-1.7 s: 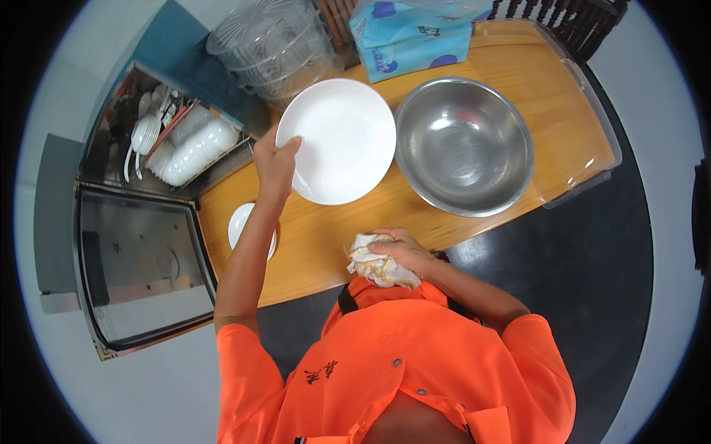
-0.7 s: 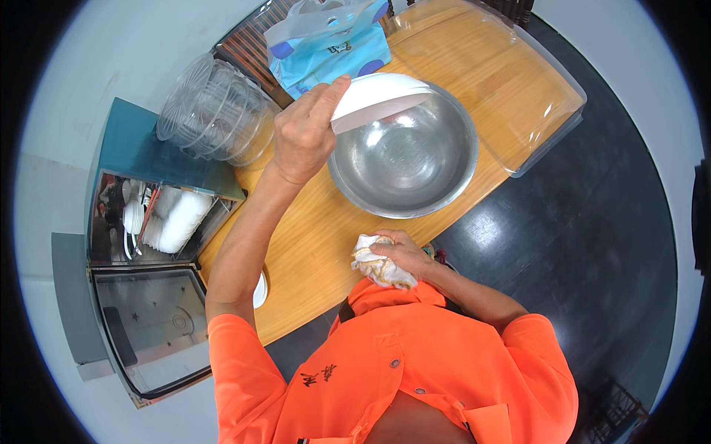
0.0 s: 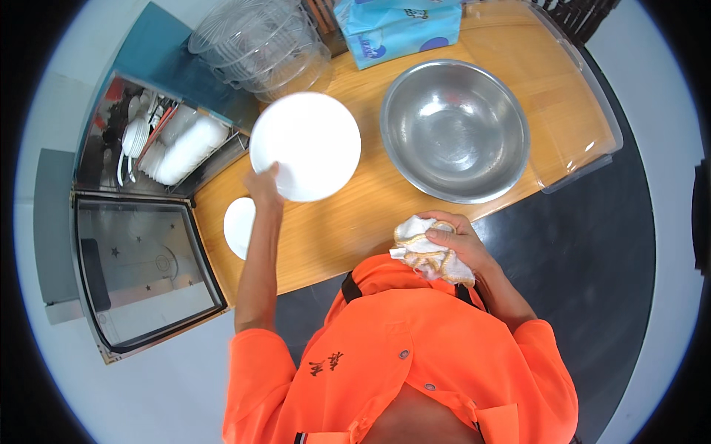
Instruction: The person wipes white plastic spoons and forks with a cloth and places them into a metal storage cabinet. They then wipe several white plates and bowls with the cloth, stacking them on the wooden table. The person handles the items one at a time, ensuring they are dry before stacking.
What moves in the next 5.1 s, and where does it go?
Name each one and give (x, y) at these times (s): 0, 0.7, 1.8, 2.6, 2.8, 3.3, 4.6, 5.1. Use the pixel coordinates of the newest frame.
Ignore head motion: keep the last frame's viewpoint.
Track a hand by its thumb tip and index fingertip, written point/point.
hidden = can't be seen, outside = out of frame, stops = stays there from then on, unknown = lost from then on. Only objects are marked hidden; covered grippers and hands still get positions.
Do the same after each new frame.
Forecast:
white cloth with yellow trim: (429, 252) (420, 248) (384, 198) (297, 199) (333, 199) (332, 235) (314, 157) (338, 161)
large white deep plate: (306, 147) (350, 190) (328, 188) (333, 191) (319, 194) (317, 200) (317, 200) (302, 197)
left hand: (279, 163)/(272, 154) (324, 200)/(321, 193) (290, 192)/(294, 183) (281, 199)/(289, 189) (273, 199)/(282, 189) (271, 206)/(279, 196) (282, 196)/(286, 181) (267, 202)/(267, 192)
right hand: (426, 233)/(414, 218) (419, 230)/(412, 216) (384, 185)/(379, 167) (313, 207)/(298, 198) (340, 212)/(328, 201) (340, 225)/(328, 213) (324, 166)/(308, 143) (331, 173)/(329, 143)

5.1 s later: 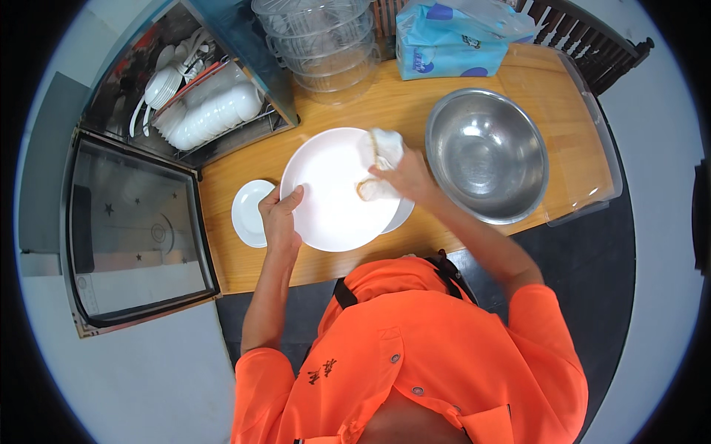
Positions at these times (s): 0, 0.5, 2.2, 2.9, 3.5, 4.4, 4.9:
white cloth with yellow trim: (381, 162) (383, 160) (371, 151) (392, 185) (352, 198) (348, 216) (326, 231)
large white deep plate: (340, 190) (354, 196) (347, 202) (343, 194) (351, 197) (342, 190) (346, 190)
right hand: (372, 172)/(375, 143) (379, 175)/(376, 150) (372, 167)/(364, 142) (389, 196)/(387, 168) (384, 216)/(358, 195) (367, 220)/(356, 210) (341, 240)/(336, 229)

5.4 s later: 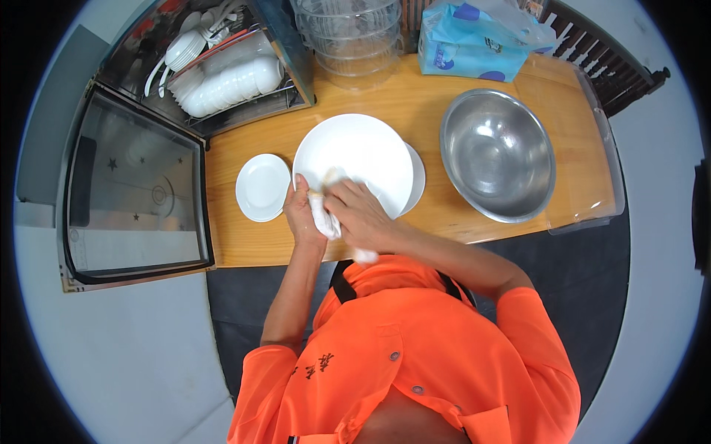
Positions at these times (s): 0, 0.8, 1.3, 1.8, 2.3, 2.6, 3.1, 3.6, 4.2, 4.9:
white cloth with yellow trim: (328, 211) (411, 212) (354, 145) (431, 183) (400, 147) (323, 140) (340, 138) (388, 139) (363, 133) (434, 238)
large white deep plate: (353, 170) (320, 157) (363, 218) (364, 200) (313, 165) (343, 187) (353, 185) (346, 161) (335, 160) (313, 128)
left hand: (297, 173)/(307, 165) (266, 173)/(272, 155) (336, 187)/(338, 166) (348, 262)/(356, 245) (299, 188)/(300, 174) (314, 201)/(306, 181) (312, 200)/(306, 180) (314, 200)/(313, 177) (290, 176)/(296, 162) (299, 172)/(301, 162)
right hand: (341, 217)/(334, 206) (418, 193)/(399, 183) (391, 182)/(367, 151) (416, 178)/(398, 157) (407, 145)/(395, 134) (322, 176)/(303, 157) (315, 179)/(301, 159) (396, 138)/(388, 124) (379, 152)/(378, 129) (431, 218)/(428, 221)

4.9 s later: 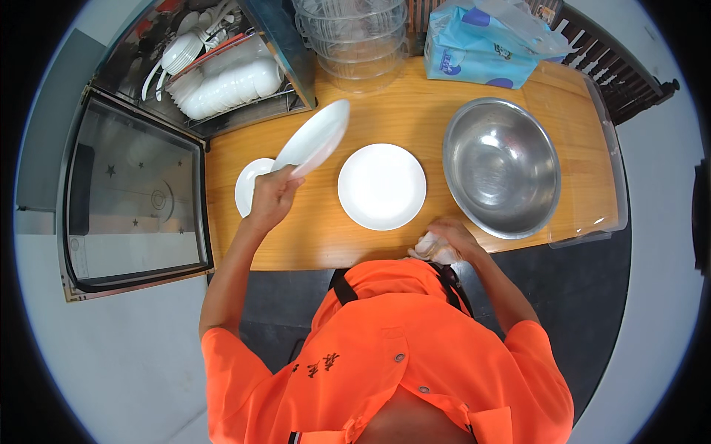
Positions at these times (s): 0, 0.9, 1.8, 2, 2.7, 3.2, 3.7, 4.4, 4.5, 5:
white cloth with yellow trim: (433, 249) (439, 263) (484, 214) (440, 166) (389, 193) (399, 180) (409, 187) (408, 134) (407, 144) (421, 169)
large white deep plate: (311, 141) (322, 138) (343, 143) stops
large white deep plate: (381, 186) (394, 215) (391, 186) (414, 190) (421, 186) (419, 199) (383, 165) (383, 158) (369, 139) (389, 140)
left hand: (298, 181)/(300, 170) (317, 181)/(324, 172) (352, 179)/(360, 172) (372, 172)/(382, 166) (368, 166)/(380, 160) (370, 172)/(383, 163) (354, 181)/(344, 156) (345, 156)/(350, 136) (332, 151)/(333, 131) (369, 193)/(349, 153)
right hand: (431, 228)/(428, 230) (434, 240)/(429, 238) (487, 188)/(480, 182) (472, 174)/(467, 159) (396, 198)/(396, 187) (398, 164)/(392, 145) (414, 185)/(424, 168) (416, 125)/(425, 106) (414, 138)/(428, 122) (425, 162)/(427, 149)

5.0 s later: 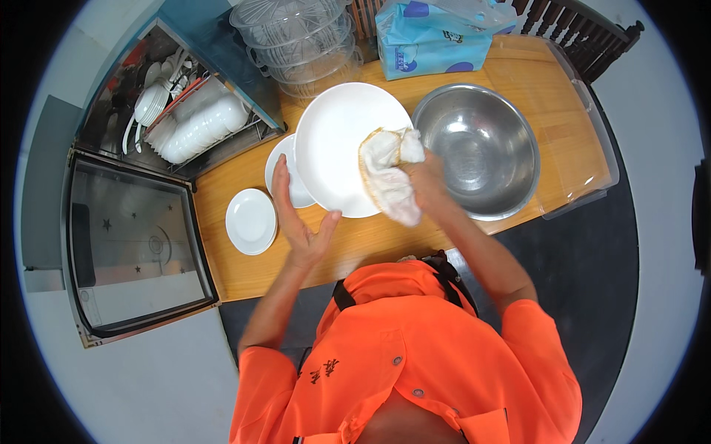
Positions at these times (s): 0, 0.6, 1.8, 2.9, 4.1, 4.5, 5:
white cloth with yellow trim: (391, 171) (436, 132) (317, 212) (455, 195) (374, 180) (331, 140) (310, 168)
large white deep plate: (353, 150) (338, 171) (343, 184) (297, 167) (287, 174) stops
left hand: (336, 205)/(309, 171) (319, 192)/(315, 175) (290, 208)/(298, 197) (304, 200)/(306, 193) (335, 174)/(346, 165) (277, 147)/(270, 129) (302, 111)/(294, 98)
right hand: (394, 163)/(394, 149) (444, 117)/(450, 94) (326, 229)/(314, 207) (470, 186)/(470, 170) (396, 156)/(374, 150) (388, 132)/(379, 126) (345, 168)/(335, 131)

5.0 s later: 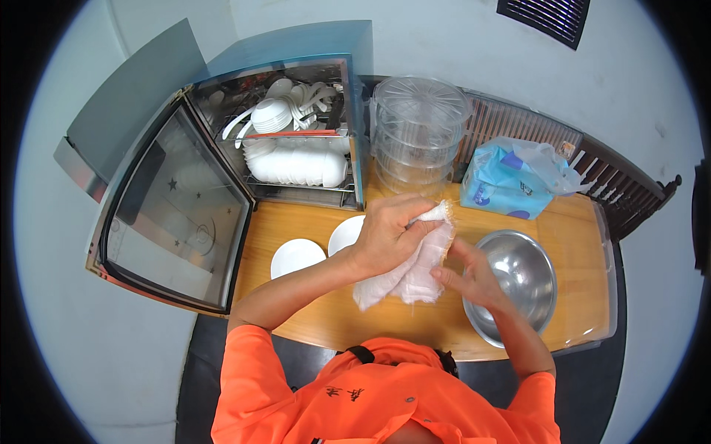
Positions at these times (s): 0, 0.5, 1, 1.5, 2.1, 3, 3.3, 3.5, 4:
white cloth with yellow trim: (413, 264) (439, 234) (361, 25) hidden hidden hidden hidden hidden hidden
stack of small white plates: (297, 260) (297, 260) (297, 260) (297, 260) (308, 271) (308, 292) (299, 347) (273, 374) (194, 386)
left hand: (436, 225)/(435, 213) (431, 211)/(427, 201) (323, 12)/(312, 10) (256, 232)/(256, 231) (281, 278)/(276, 281) (288, 300)/(283, 290) (276, 357)/(267, 345) (253, 388)/(245, 377) (167, 395)/(171, 389)
right hand: (434, 274)/(434, 243) (513, 207)/(515, 209) outside (387, 27)/(385, 19) (399, 259)/(399, 266) (333, 296)/(337, 287) (305, 346)/(300, 331) (277, 374)/(269, 361) (183, 384)/(185, 374)

